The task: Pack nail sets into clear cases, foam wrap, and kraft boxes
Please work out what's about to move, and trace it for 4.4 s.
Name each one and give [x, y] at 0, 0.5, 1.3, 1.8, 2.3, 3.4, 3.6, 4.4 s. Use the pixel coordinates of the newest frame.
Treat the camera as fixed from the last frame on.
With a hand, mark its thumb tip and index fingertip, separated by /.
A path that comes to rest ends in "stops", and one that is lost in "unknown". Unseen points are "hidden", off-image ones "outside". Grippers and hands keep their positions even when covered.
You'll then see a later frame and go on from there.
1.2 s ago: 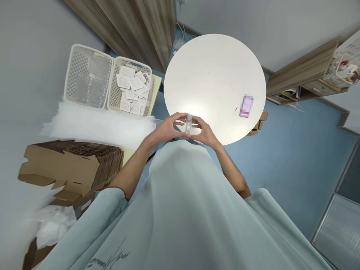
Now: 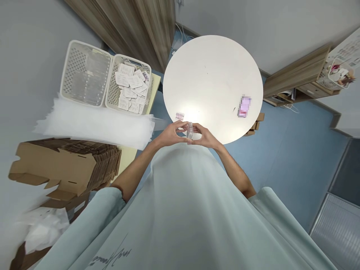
clear plastic hinged case: [190, 131] [182, 124] [183, 124] [183, 124] [181, 117] [150, 127] [154, 125] [184, 114]
left hand: [193, 144]/[195, 126] [186, 125]/[188, 124] [187, 133]/[190, 117] [182, 130]/[186, 116] [178, 125]/[178, 109] [148, 127]/[147, 122] [152, 125]/[151, 121] [180, 114]/[181, 110]
right hand: [186, 144]/[186, 126] [183, 140]/[185, 113] [181, 139]/[180, 119] [187, 133]/[185, 119] [183, 112]/[186, 116] [183, 120]/[184, 115] [185, 118]/[186, 115] [188, 118]/[191, 116]

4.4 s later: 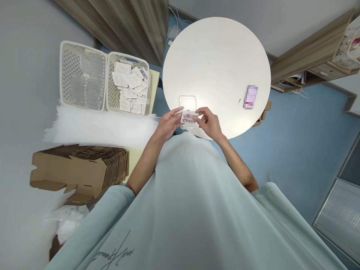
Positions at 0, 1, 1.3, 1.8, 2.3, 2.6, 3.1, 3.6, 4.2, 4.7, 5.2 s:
clear plastic hinged case: [188, 112] [189, 114] [191, 118] [189, 122] [186, 125] [187, 123] [190, 121] [185, 119] [182, 116] stops
card of pink press-on nails: [190, 118] [190, 122] [191, 127] [188, 128] [186, 125] [187, 123] [190, 121] [185, 119] [183, 117] stops
left hand: [184, 113]/[185, 108] [185, 115]/[186, 108] [186, 118]/[188, 113] [183, 120]/[185, 119] [179, 117]/[182, 116] [181, 118]/[182, 114] [185, 125]/[181, 113] [180, 124]/[177, 113] [178, 121]/[177, 115] [179, 120]/[179, 114] [155, 132]/[154, 126]
right hand: [192, 116]/[195, 113] [193, 119]/[193, 118] [200, 101]/[199, 106] [195, 107]/[194, 108] [191, 131]/[192, 128] [192, 130]/[198, 126] [193, 127]/[197, 128] [183, 124]/[190, 128] [184, 121]/[185, 122] [187, 120]/[186, 121] [180, 123]/[180, 124]

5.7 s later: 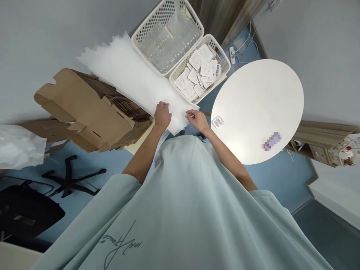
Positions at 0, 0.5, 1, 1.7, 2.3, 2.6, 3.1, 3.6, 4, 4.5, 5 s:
clear plastic hinged case: [218, 122] [218, 122] [218, 122] [218, 122] [218, 122] [218, 122] [218, 122] [218, 123] [217, 125] [226, 132] [227, 134]
card of pink press-on nails: [218, 122] [218, 122] [218, 122] [218, 122] [218, 122] [218, 122] [218, 122] [218, 123] [217, 125] [226, 132] [227, 134]
white foam wrap sheet: [141, 83] [141, 83] [163, 102] [233, 119] [234, 127] [234, 126] [234, 125] [235, 123] [235, 123] [236, 123] [239, 123]
left hand: [170, 114]/[170, 105] [169, 110]/[171, 110] [179, 119]/[181, 120] [230, 132]/[229, 134] [221, 136]/[223, 134] [215, 139]/[219, 134] [216, 133]/[220, 127] [210, 125]/[215, 117] [211, 128]/[213, 118] [219, 135]/[224, 125] [219, 136]/[225, 128]
right hand: [186, 116]/[184, 114] [185, 118]/[184, 117] [188, 112]/[192, 108] [247, 136]/[242, 138] [238, 137]/[236, 139] [239, 136]/[238, 136] [229, 147]/[228, 148] [234, 142]/[232, 142] [232, 144]/[230, 144] stops

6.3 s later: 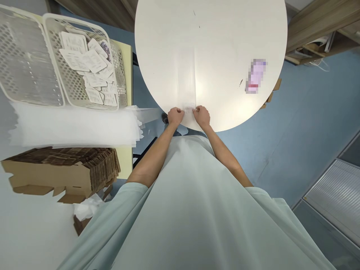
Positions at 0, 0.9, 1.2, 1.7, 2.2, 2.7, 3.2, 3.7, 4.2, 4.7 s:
white foam wrap sheet: [187, 83] [183, 82] [181, 82] [183, 83] [181, 82] [178, 83] [177, 84] [176, 83] [182, 97] [181, 95]
left hand: [181, 112]/[182, 112] [181, 113]/[181, 113] [180, 112]/[180, 111] [193, 122]/[192, 108] [185, 119]/[189, 108] [184, 112]/[183, 107] [178, 105]/[178, 104] [183, 102]/[185, 94] [183, 122]/[184, 109] [178, 108]/[178, 109]
right hand: [194, 109]/[195, 109] [193, 109]/[194, 109] [191, 108]/[193, 109] [191, 107]/[194, 108] [197, 110]/[189, 105] [189, 108]/[189, 106] [187, 101]/[190, 102] [182, 102]/[179, 97] [186, 121]/[184, 111] [185, 104]/[186, 102]

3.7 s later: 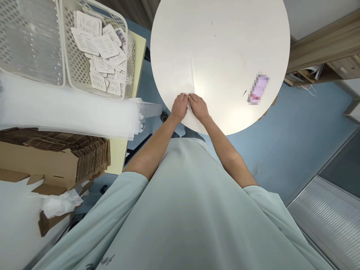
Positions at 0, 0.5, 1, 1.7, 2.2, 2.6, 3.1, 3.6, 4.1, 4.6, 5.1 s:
white foam wrap sheet: [184, 84] [188, 97] [187, 95] [187, 94] [185, 108] [185, 104] [185, 102] [182, 105] [182, 104] [173, 95] [171, 96]
left hand: [188, 102]/[190, 96] [185, 122]/[188, 110] [182, 108]/[181, 108] [186, 104]/[189, 96] [185, 125]/[186, 111] [183, 110]/[182, 107] [181, 106]/[179, 106] [179, 106]/[176, 100] [177, 107]/[177, 103] [167, 103]/[169, 98] [164, 121]/[164, 115]
right hand: [187, 102]/[184, 98] [188, 121]/[187, 112] [190, 105]/[191, 104] [190, 106]/[187, 97] [189, 123]/[187, 112] [189, 110]/[190, 106] [190, 101]/[191, 96] [189, 109]/[188, 106] [184, 108]/[186, 106] [176, 101]/[178, 98] [190, 114]/[189, 112]

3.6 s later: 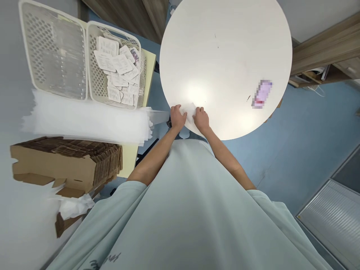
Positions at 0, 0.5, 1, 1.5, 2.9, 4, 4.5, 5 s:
white foam wrap sheet: [188, 112] [189, 110] [180, 103] stops
flat kraft box blank: [55, 166] [55, 166] [55, 166] [55, 166] [49, 171] outside [98, 127] [217, 104]
left hand: [185, 113]/[183, 107] [184, 113]/[184, 109] [175, 110]/[176, 105] [172, 127]/[172, 122] [91, 171]/[98, 167] outside [125, 159]/[140, 146] [210, 123]/[218, 120]
right hand: [195, 114]/[194, 112] [190, 114]/[192, 112] [183, 108]/[185, 105] [196, 120]/[196, 118] [100, 172]/[100, 167] [107, 170]/[99, 161] [151, 143]/[167, 123] [234, 118]/[234, 115]

